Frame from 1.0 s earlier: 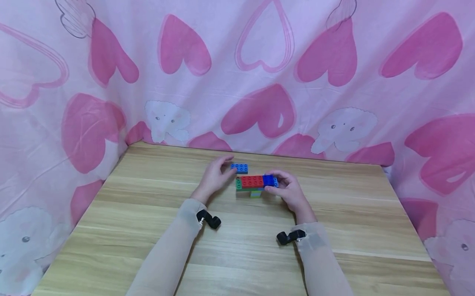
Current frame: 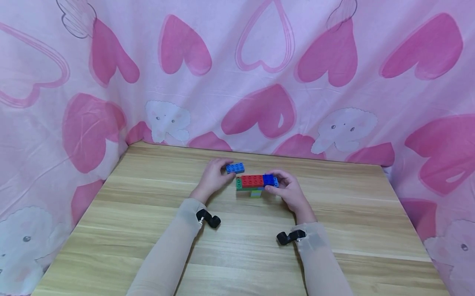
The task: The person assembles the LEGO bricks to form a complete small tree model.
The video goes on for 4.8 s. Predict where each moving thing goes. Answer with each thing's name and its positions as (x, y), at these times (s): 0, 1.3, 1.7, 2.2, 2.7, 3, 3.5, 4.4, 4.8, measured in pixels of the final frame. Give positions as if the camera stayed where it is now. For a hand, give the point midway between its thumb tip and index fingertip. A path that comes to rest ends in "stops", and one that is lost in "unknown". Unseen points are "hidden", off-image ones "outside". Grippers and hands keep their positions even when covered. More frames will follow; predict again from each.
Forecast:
light blue 2x4 LEGO brick: (235, 168) (236, 160) (237, 155) (245, 157) (251, 160) (254, 163) (258, 166) stops
left hand: (234, 168) (235, 162) (236, 157) (244, 157) (251, 161) (254, 163) (258, 166) stops
right hand: (267, 181) (267, 181) (267, 181) (268, 180) (269, 177) (269, 176) (269, 175) (270, 170) (270, 168)

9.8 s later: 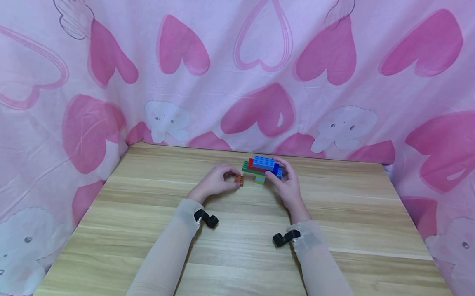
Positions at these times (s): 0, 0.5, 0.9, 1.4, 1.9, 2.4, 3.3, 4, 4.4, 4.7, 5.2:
multicolored LEGO tree assembly: (261, 171) (261, 171) (260, 172) (260, 173) (257, 174) (255, 174) stops
light blue 2x4 LEGO brick: (264, 161) (264, 162) (263, 163) (262, 164) (259, 165) (258, 166) (259, 171) stops
small orange-brown LEGO brick: (239, 180) (237, 180) (236, 178) (230, 170) (233, 156) (244, 156) (255, 163) stops
left hand: (240, 182) (239, 181) (236, 179) (231, 170) (233, 156) (245, 155) (257, 162) stops
right hand: (272, 165) (272, 164) (272, 165) (270, 166) (268, 167) (266, 168) (263, 169) stops

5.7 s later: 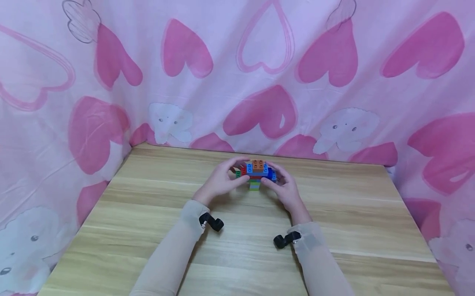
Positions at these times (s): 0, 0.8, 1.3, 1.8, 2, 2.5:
light blue 2x4 LEGO brick: (257, 172) (256, 169) (256, 169) (257, 167) (257, 161) (258, 160)
small orange-brown LEGO brick: (258, 165) (257, 164) (257, 163) (258, 160) (257, 155) (258, 154)
left hand: (251, 168) (240, 172) stops
right hand: (266, 170) (273, 174) stops

